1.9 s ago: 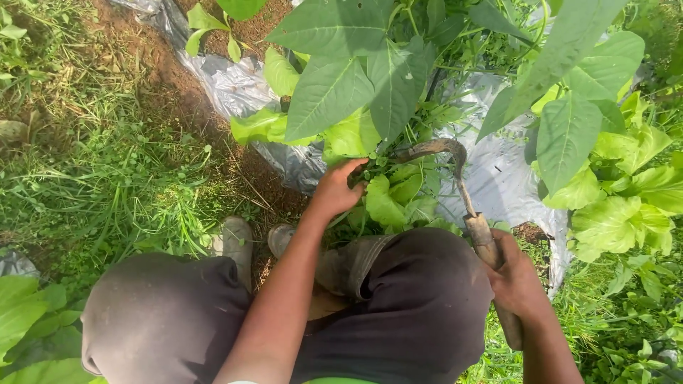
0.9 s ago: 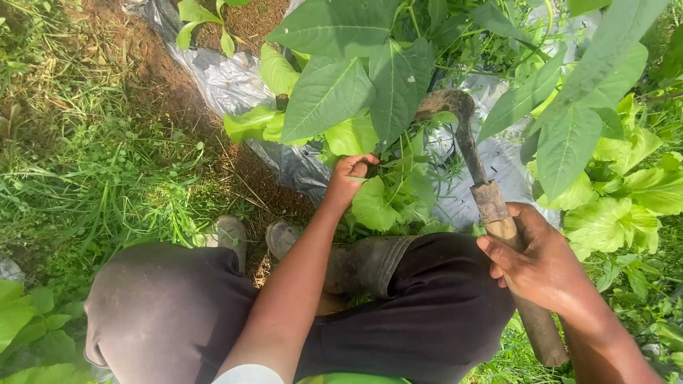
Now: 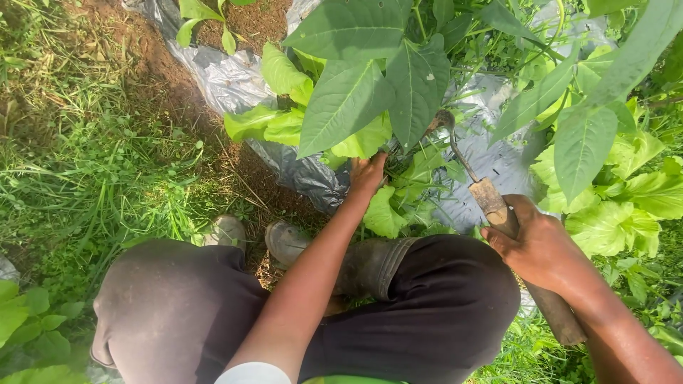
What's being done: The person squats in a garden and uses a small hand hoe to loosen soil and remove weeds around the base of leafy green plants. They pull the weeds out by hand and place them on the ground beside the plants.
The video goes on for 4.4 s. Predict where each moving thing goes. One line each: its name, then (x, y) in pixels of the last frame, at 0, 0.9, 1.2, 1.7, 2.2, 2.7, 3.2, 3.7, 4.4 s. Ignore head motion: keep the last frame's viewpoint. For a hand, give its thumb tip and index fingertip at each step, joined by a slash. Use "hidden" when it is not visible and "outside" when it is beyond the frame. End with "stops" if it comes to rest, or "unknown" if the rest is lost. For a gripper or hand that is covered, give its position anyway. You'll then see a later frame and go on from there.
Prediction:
curved hand hoe with wooden handle: (486, 193) (475, 185) (475, 184) (470, 185) (469, 185) (463, 188) (462, 187) (462, 185) (457, 187)
left hand: (384, 153)/(386, 158) (382, 181)/(398, 151) (387, 154)/(393, 171) (390, 149)/(385, 156) (383, 168)/(374, 172) (371, 173)/(370, 178) (376, 172)/(376, 169) stops
right hand: (486, 233)/(504, 206) (474, 224)/(490, 198) (475, 223)/(491, 197) (473, 225)/(484, 196) (477, 223)/(486, 190) (472, 225)/(479, 193) (470, 223)/(477, 188) (469, 219)/(477, 187) (467, 217)/(470, 187)

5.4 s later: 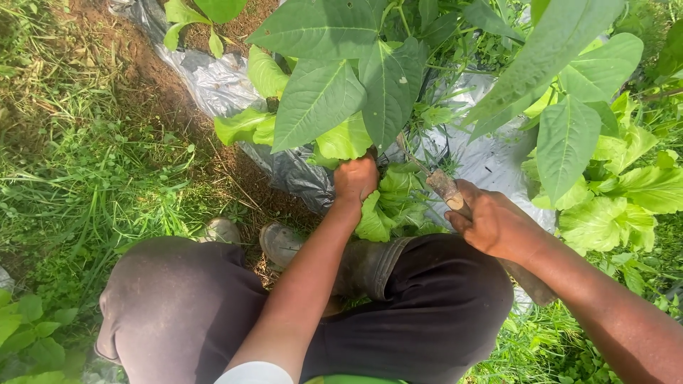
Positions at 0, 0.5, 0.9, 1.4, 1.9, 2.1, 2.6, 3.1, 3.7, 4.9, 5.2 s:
left hand: (367, 176)/(367, 182) (368, 168)/(365, 174) (365, 168)/(360, 175) (362, 166)/(360, 172) (365, 164)/(364, 168) (370, 174)/(370, 177) (373, 180)/(365, 171) (364, 171)/(362, 177) (364, 161)/(361, 164) (367, 165)/(367, 161) (366, 167)/(360, 167)

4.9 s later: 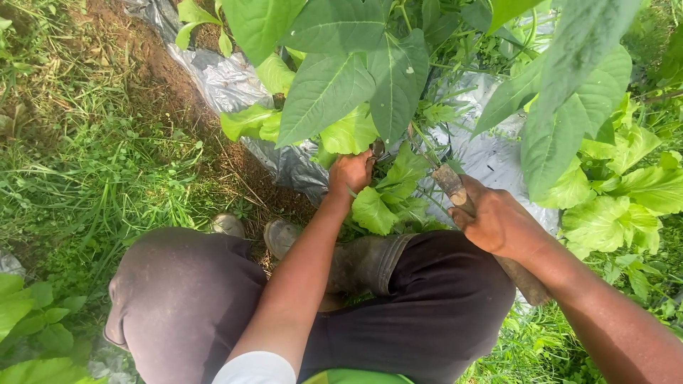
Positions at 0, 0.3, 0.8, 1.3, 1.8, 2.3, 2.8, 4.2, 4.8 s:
curved hand hoe with wooden handle: (446, 178) (441, 178) (440, 178) (439, 178) (439, 177) (439, 176) (442, 177) (462, 181) (467, 187)
left hand: (371, 163)/(371, 159) (370, 166)/(364, 165) (371, 164)/(366, 166) (372, 173)/(369, 163) (370, 175)/(368, 159) (368, 169)/(368, 156) (370, 168)/(370, 157) (346, 158)/(346, 143) (303, 169)/(301, 170)
right hand: (454, 212)/(463, 184) (448, 214)/(456, 186) (447, 217)/(454, 190) (444, 218)/(454, 191) (443, 214)/(455, 188) (446, 213)/(456, 181) (451, 215)/(460, 182) (467, 221)/(477, 185) (470, 223)/(481, 186)

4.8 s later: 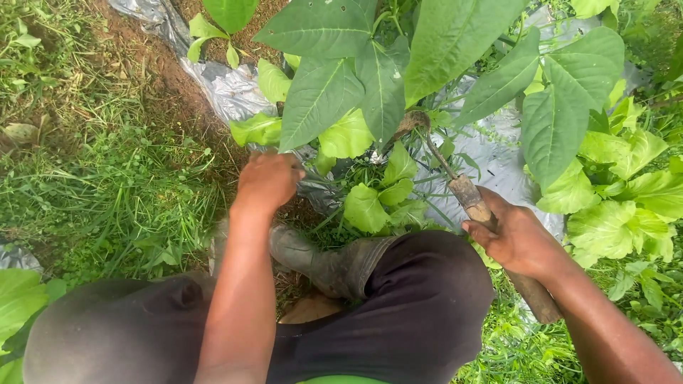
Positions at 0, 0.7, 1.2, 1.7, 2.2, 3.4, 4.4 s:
curved hand hoe with wooden handle: (463, 190) (458, 219) (444, 235) (451, 236) (450, 228) (431, 222) (434, 222)
left hand: (302, 173)/(301, 174) (405, 206)/(403, 209) (399, 187)/(370, 202) (398, 184)/(392, 183) (379, 183)/(362, 186) (372, 181)/(362, 170) (367, 179)/(369, 180)
right hand: (466, 226)/(478, 189) (451, 249)/(473, 220) (435, 265)/(456, 235) (441, 264)/(463, 235) (441, 258)/(461, 227) (428, 253)/(443, 219) (433, 254)/(447, 218)

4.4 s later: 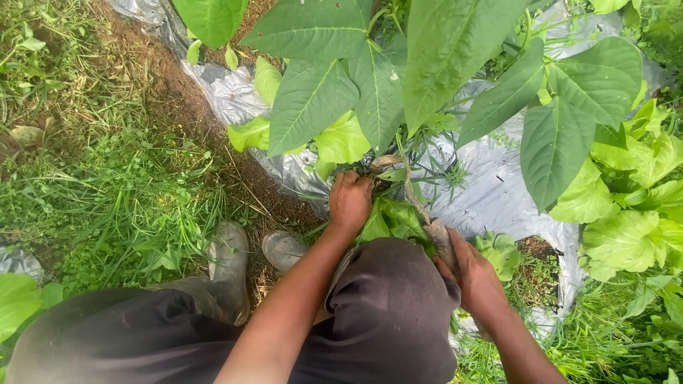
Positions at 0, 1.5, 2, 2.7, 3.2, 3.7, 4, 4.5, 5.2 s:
right hand: (434, 266)/(450, 227) (428, 261)/(445, 226) (428, 259)/(444, 224) (435, 255)/(445, 218) (435, 251)/(446, 217) (439, 264)/(450, 225) (440, 273)/(453, 227) (442, 272)/(453, 226) (434, 256)/(445, 219)

